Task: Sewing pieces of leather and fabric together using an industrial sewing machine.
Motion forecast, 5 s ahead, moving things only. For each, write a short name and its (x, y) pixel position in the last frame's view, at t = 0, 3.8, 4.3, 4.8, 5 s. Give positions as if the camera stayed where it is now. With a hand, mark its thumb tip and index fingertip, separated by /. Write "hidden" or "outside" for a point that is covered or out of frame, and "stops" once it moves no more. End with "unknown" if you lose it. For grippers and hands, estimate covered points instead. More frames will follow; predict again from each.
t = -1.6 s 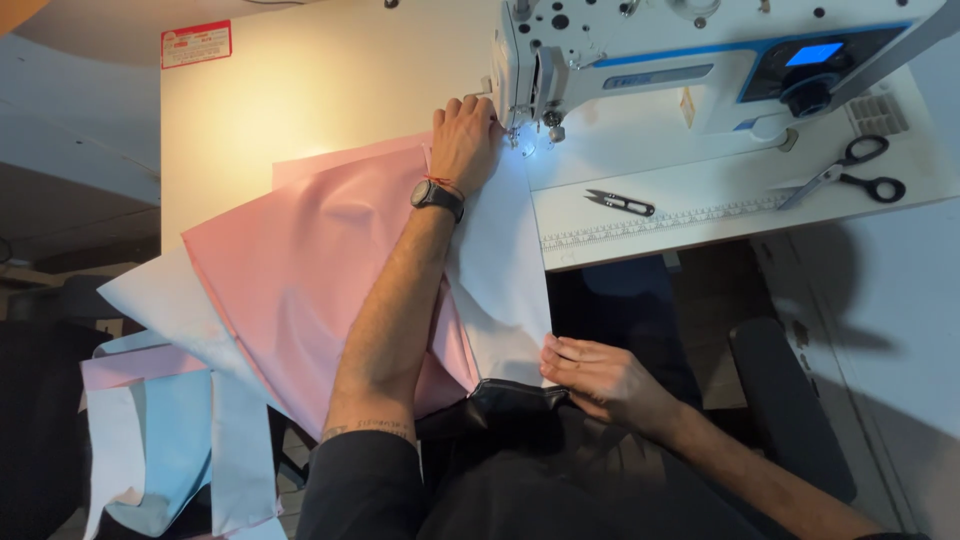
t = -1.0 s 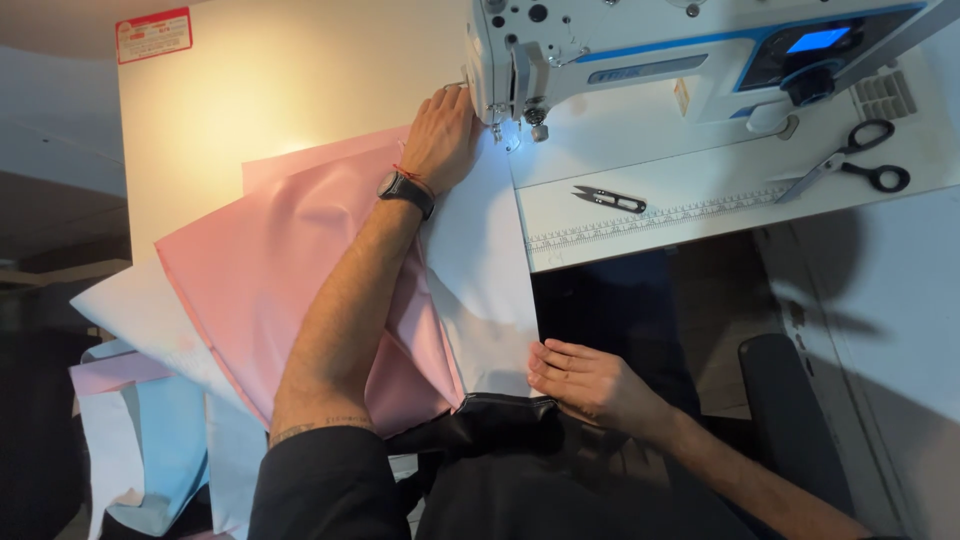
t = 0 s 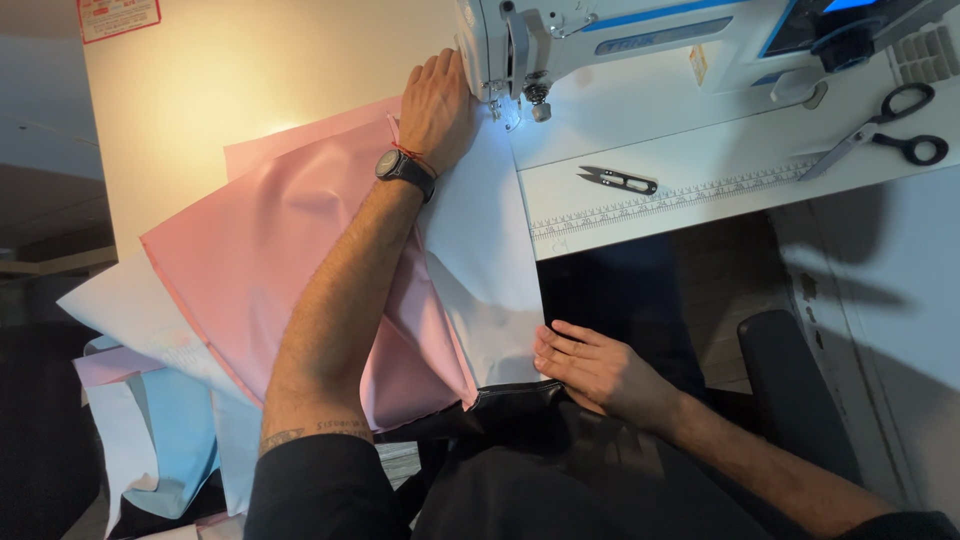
pink, white and black leather bag: (357, 273) (350, 192) (338, 169) (336, 194) (345, 178)
right hand: (557, 382)/(534, 357) (560, 289)/(536, 254) (550, 283)/(530, 230) (557, 279)/(533, 229) (563, 277)/(542, 229)

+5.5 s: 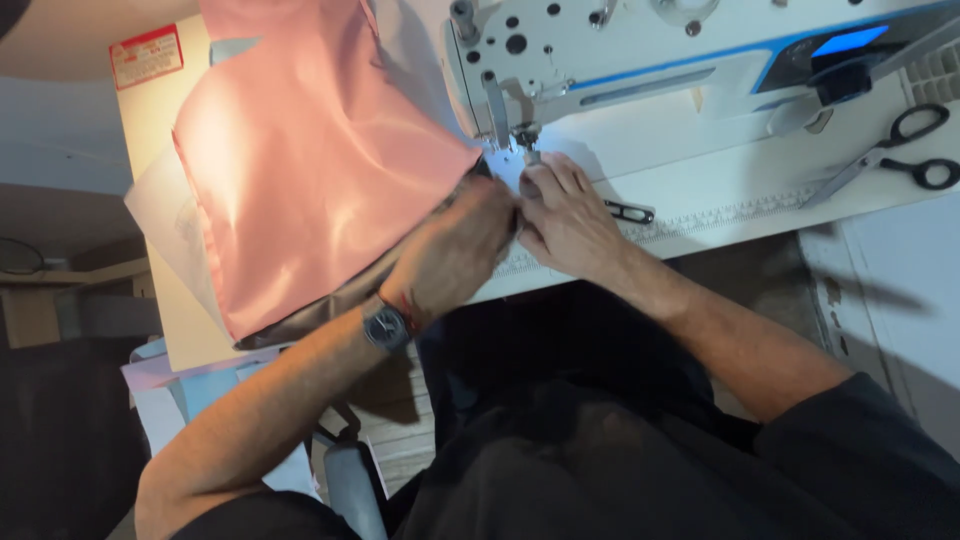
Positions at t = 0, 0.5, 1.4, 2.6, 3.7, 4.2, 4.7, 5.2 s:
pink, white and black leather bag: (322, 150) (309, 176) (302, 172) (318, 179) (312, 172) (307, 169) (306, 163) (295, 165)
left hand: (492, 250)/(500, 197) (477, 249)/(480, 228) (480, 244)/(488, 195) (486, 254)/(494, 217) (479, 236)/(486, 203) (480, 227)/(477, 191) (505, 236)/(476, 181) (502, 236)/(468, 173)
right hand: (526, 229)/(512, 183) (542, 195)/(505, 199) (539, 177)/(518, 181) (589, 186)/(587, 181) (605, 204)/(603, 196) (607, 207)/(605, 196) (587, 163)/(585, 150) (570, 120)/(567, 104)

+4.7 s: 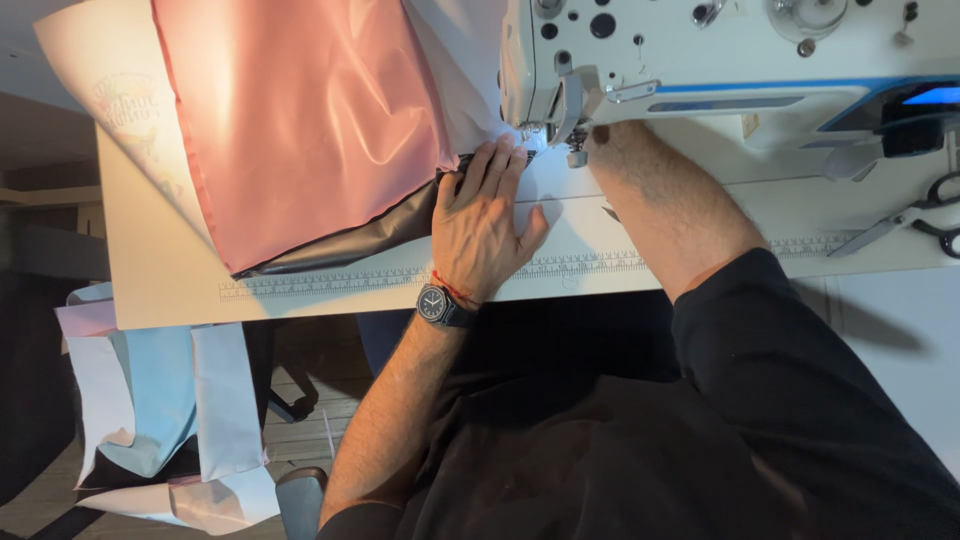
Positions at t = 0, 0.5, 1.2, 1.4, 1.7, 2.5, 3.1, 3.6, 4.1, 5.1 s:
pink, white and black leather bag: (318, 108) (317, 108) (312, 105) (313, 105) (312, 109) (316, 116) (313, 116) (308, 129) (310, 86) (309, 102)
left hand: (540, 207)/(513, 145) (534, 207)/(505, 136) (538, 208)/(508, 134) (539, 208)/(510, 136) (530, 212)/(511, 137) (534, 215)/(511, 134) (507, 205)/(508, 146) (473, 134)/(468, 134) (471, 112)/(464, 111) (459, 107)/(472, 90)
right hand: (611, 138)/(609, 125) (603, 90)/(601, 73) (777, 218)/(819, 174) (768, 222)/(818, 173) (781, 218)/(790, 189) (778, 215)/(817, 171) (762, 223)/(792, 189) (476, 296)/(456, 246) (392, 225)/(396, 162) (380, 216)/(408, 150)

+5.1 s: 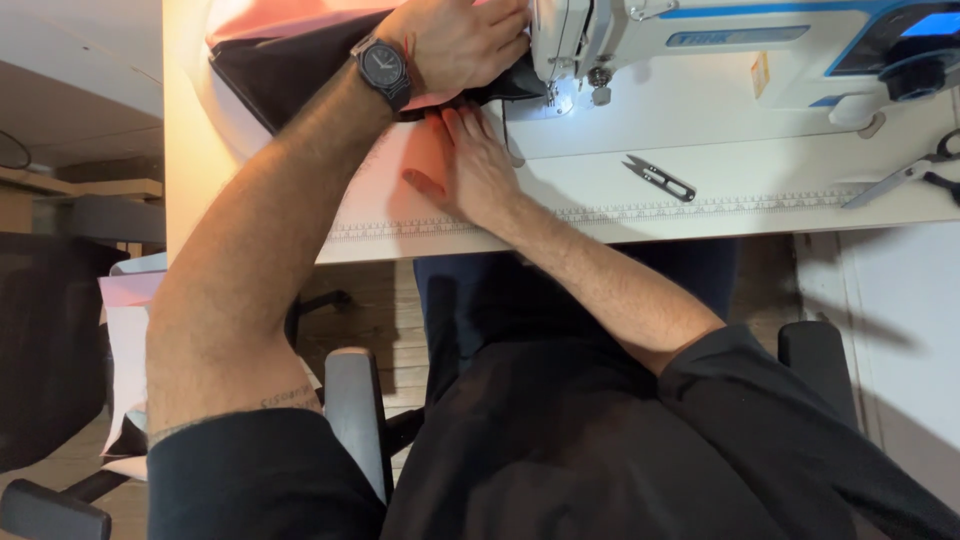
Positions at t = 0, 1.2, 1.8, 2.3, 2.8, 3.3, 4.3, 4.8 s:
pink, white and black leather bag: (338, 37) (320, 193) (318, 157) (337, 188) (352, 210) (345, 239) (356, 205) (355, 176)
left hand: (493, 47)/(508, 27) (440, 164)/(498, 127) (397, 197)/(425, 143) (366, 251)/(424, 240) (361, 308)/(412, 287) (416, 313)/(471, 255) (523, 202)/(556, 109) (482, 207)/(484, 104)
right hand: (406, 170)/(438, 102) (444, 297)/(461, 231) (450, 293)/(465, 225) (468, 291)/(483, 239) (464, 297)/(458, 324) (456, 316)/(460, 334) (472, 249)/(471, 257) (482, 230)/(476, 244)

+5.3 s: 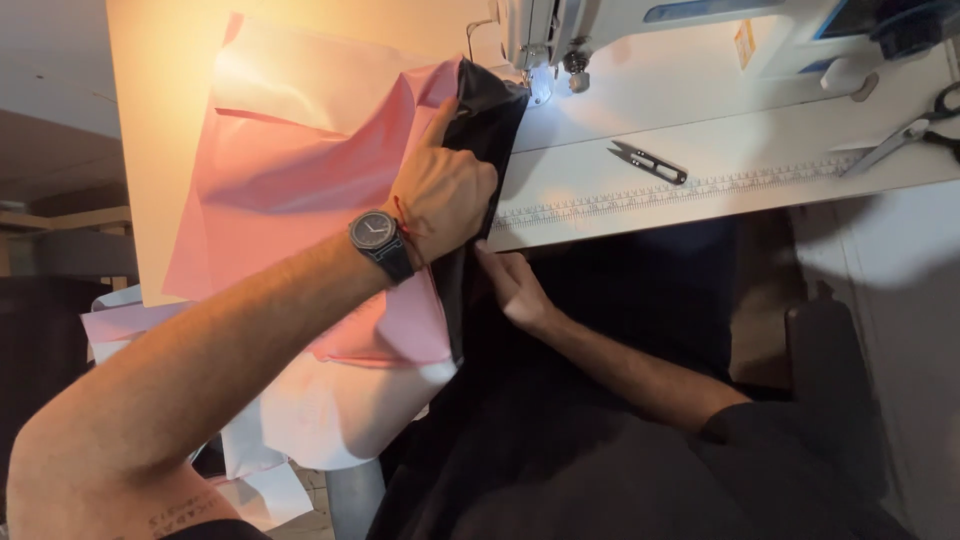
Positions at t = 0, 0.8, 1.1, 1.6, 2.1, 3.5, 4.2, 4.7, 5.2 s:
pink, white and black leather bag: (345, 218) (355, 255) (352, 258) (346, 267) (357, 276) (372, 280) (368, 296) (358, 300) (354, 301)
left hand: (483, 198)/(468, 203) (481, 202)/(480, 132) (479, 211)/(483, 121) (476, 229)/(483, 118) (490, 221)/(469, 101) (486, 231)/(489, 117) (496, 266)/(477, 126) (504, 217)/(474, 136) (473, 130)/(449, 111)
right hand: (479, 256)/(493, 292) (478, 276)/(489, 305) (477, 284)/(498, 309) (487, 275)/(498, 302) (518, 263)/(524, 293) (517, 317)/(545, 336) (559, 297)/(548, 280) (519, 309)/(501, 287) (526, 321)/(504, 293)

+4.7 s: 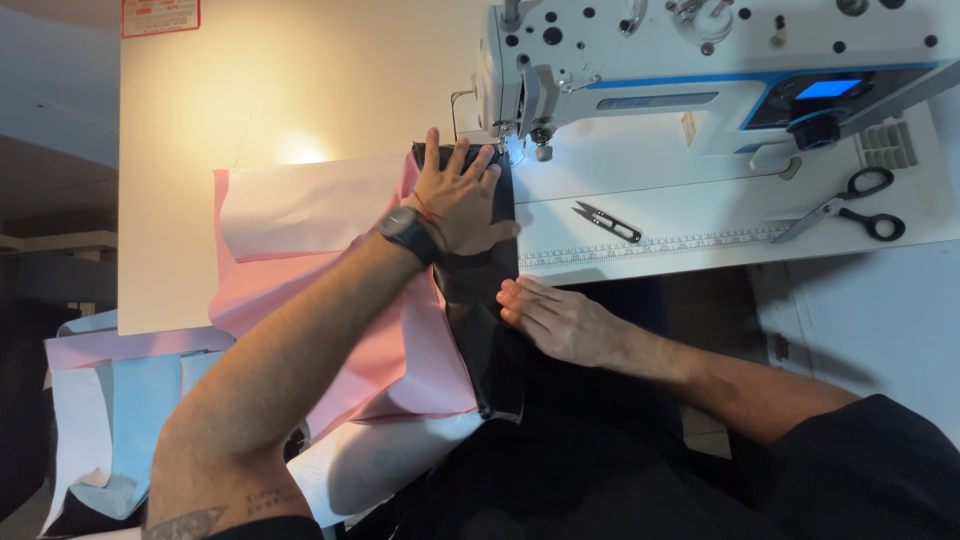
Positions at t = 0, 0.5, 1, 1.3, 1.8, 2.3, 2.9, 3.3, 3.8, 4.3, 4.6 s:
left hand: (516, 237)/(495, 162) (496, 157)/(476, 137) (495, 151)/(463, 139) (487, 151)/(465, 146) (491, 147)/(480, 147) (495, 147)/(479, 147) (496, 146)/(481, 138) (500, 143)/(486, 136) stops
right hand: (523, 322)/(509, 301) (530, 333)/(511, 306) (529, 328)/(504, 306) (533, 338)/(506, 306) (531, 331)/(509, 304) (533, 331)/(511, 303) (532, 330)/(515, 301) (726, 217)/(756, 181) (709, 231)/(724, 205) (716, 224)/(730, 202) (633, 268)/(650, 218)

